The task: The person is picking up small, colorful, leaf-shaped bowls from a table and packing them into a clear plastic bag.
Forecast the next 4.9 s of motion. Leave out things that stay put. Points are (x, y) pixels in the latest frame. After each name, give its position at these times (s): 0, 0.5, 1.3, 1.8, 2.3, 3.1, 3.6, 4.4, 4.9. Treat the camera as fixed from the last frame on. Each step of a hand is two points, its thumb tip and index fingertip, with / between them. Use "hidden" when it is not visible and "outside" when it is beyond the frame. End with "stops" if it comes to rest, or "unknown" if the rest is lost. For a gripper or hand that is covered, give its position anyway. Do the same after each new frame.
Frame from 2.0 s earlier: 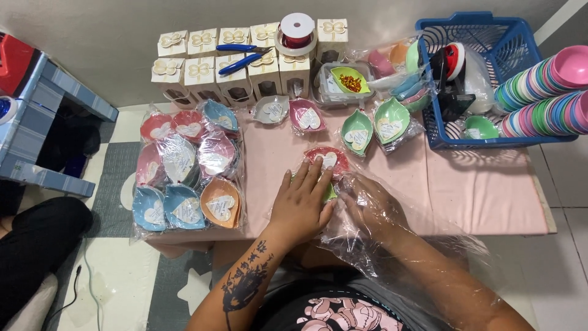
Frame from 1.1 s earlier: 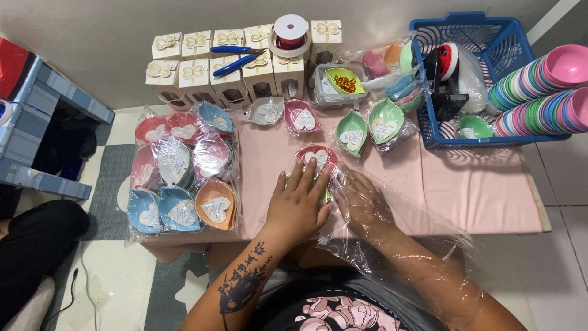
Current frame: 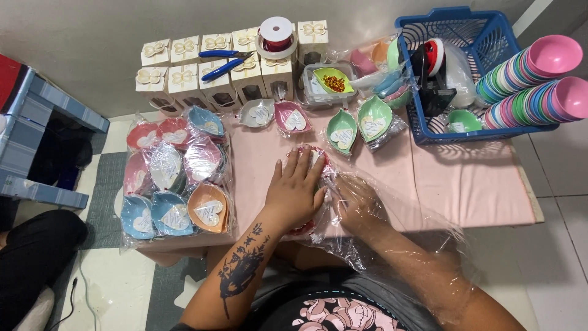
clear plastic bag: (377, 225) (379, 223) (376, 225) (377, 225) (382, 223) (375, 214) (373, 210) (358, 195) (359, 197)
light red leaf-shaped bowl: (307, 161) (309, 161) (308, 162) (308, 162) (308, 162) (300, 163) (296, 162) (279, 161) (280, 160)
lime green leaf-shaped bowl: hidden hidden hidden hidden (304, 188) hidden hidden (270, 189) hidden
left hand: (325, 188)/(320, 157) (325, 189)/(322, 160) (323, 193)/(325, 162) (323, 193)/(320, 160) (322, 190)/(314, 157) (335, 194)/(320, 158) (332, 190)/(319, 161) (320, 190)/(300, 158) (316, 185)/(299, 155)
right hand: (332, 193)/(331, 178) (334, 194)/(333, 181) (336, 196)/(336, 188) (337, 224)/(333, 201) (352, 244)/(329, 235) (364, 216)/(360, 207) (368, 215)/(358, 205) (394, 196)/(382, 188) (410, 203)/(399, 193)

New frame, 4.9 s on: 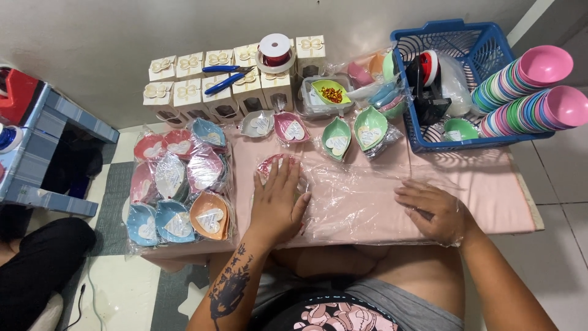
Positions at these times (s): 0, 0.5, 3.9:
left hand: (312, 193)/(296, 164) (318, 203)/(294, 168) (272, 323)/(278, 318)
right hand: (406, 210)/(395, 200) (407, 209)/(395, 199) (309, 125)/(310, 118)

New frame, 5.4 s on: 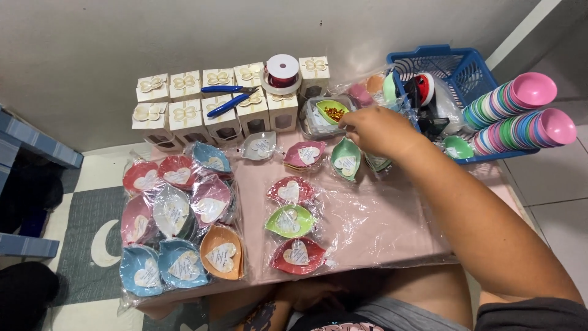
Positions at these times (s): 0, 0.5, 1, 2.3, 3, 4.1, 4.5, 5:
clear plastic bag: (358, 225) (358, 225) (358, 225) (358, 225) (358, 225) (358, 225) (362, 229) (368, 234)
mint green leaf-shaped bowl: (378, 159) (378, 159) (378, 151) (376, 161) (391, 158) (478, 228) (406, 230) (350, 223)
right hand: (353, 135)/(345, 127) (396, 142)/(398, 118) (371, 159)/(391, 135) (383, 154)/(387, 157) (406, 150)/(396, 136) (483, 225)/(475, 209) (416, 226)/(398, 210) (372, 245)/(364, 225)

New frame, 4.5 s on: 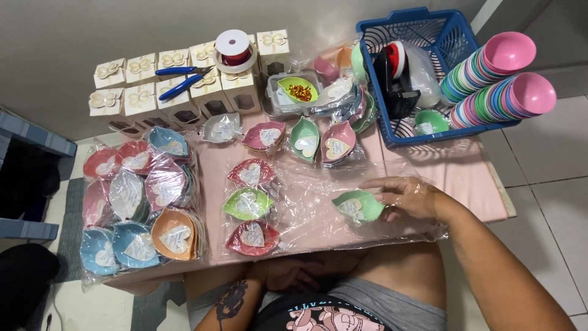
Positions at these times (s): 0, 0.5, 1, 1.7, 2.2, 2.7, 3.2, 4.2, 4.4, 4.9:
clear plastic bag: (331, 208) (333, 212) (332, 218) (331, 219) (332, 222) (334, 223) (331, 212) (333, 214) (331, 215) (330, 210)
dark red leaf-shaped bowl: (253, 237) (253, 237) (253, 237) (237, 240) stops
mint green leaf-shaped bowl: (358, 206) (306, 203) (300, 226) (302, 235) stops
pink leaf-shaped bowl: (338, 143) (338, 143) (338, 143) (338, 143) (338, 143) (338, 143) (338, 143) (337, 149) (354, 132) (445, 186)
left hand: (309, 266)/(322, 268) (308, 270)/(320, 254) (302, 285)/(309, 278) (293, 260)/(274, 221) (292, 245)/(289, 213) (311, 246)/(298, 209) stops
right hand: (379, 202)/(364, 187) (332, 223)/(326, 203) (331, 236)/(312, 207) (326, 232)/(313, 215) (326, 234)/(314, 223) (331, 243)/(316, 211) (422, 170)/(411, 166) (363, 151)/(355, 148) (377, 155)/(374, 147) (471, 221)/(465, 200)

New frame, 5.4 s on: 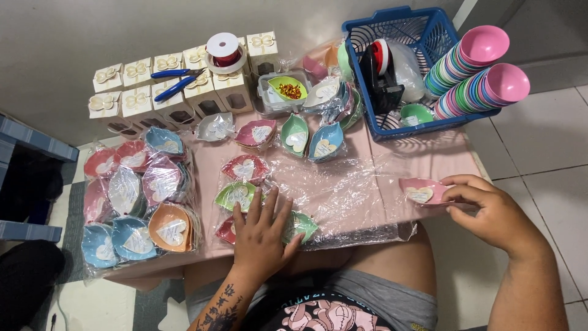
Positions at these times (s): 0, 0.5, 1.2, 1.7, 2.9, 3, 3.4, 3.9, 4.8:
pink leaf-shaped bowl: (425, 191) (421, 184) (336, 199) (320, 180) (293, 193) (295, 193) (303, 189) (294, 200) (292, 196)
left hand: (302, 233)/(287, 197) (303, 234)/(287, 198) (301, 235)/(288, 197) (289, 231)/(279, 196) (279, 225)/(260, 186) (280, 225)/(261, 187) (288, 233)/(268, 189) (285, 230)/(274, 193) (284, 228)/(279, 198)
right hand: (453, 214)/(447, 205) (456, 204)/(449, 191) (369, 210)/(362, 202) (335, 197)/(331, 192) (308, 196)/(309, 189) (313, 195)/(309, 189) (323, 181)/(314, 176) (311, 193)/(307, 183) (308, 231)/(302, 224)

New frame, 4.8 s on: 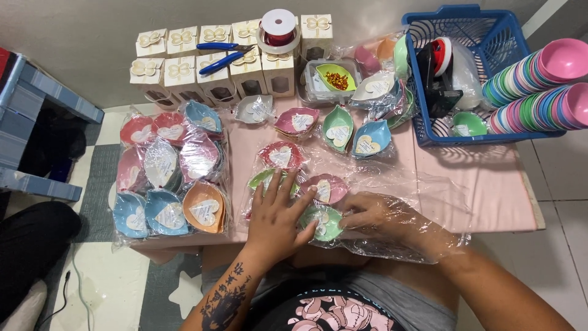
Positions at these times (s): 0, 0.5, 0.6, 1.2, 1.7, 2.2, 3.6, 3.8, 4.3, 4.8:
blue leaf-shaped bowl: (371, 140) (371, 140) (371, 140) (371, 140) (371, 140) (373, 139) (384, 197) (377, 186) (370, 190) (368, 192)
left hand: (316, 221)/(315, 190) (316, 223)/(313, 191) (316, 224)/(312, 191) (325, 221)/(322, 187) (326, 221)/(322, 184) (326, 223)/(321, 185) (327, 223)/(327, 199) (324, 221)/(325, 202) (296, 210)/(317, 182) (316, 254)/(315, 198)
right hand: (342, 229)/(336, 221) (339, 234)/(321, 204) (340, 238)/(326, 209) (342, 233)/(333, 212) (489, 151)/(472, 149) (404, 148)/(392, 145) (390, 215)/(388, 208) (383, 205)/(377, 197) (355, 220)/(348, 211) (352, 229)/(346, 222)

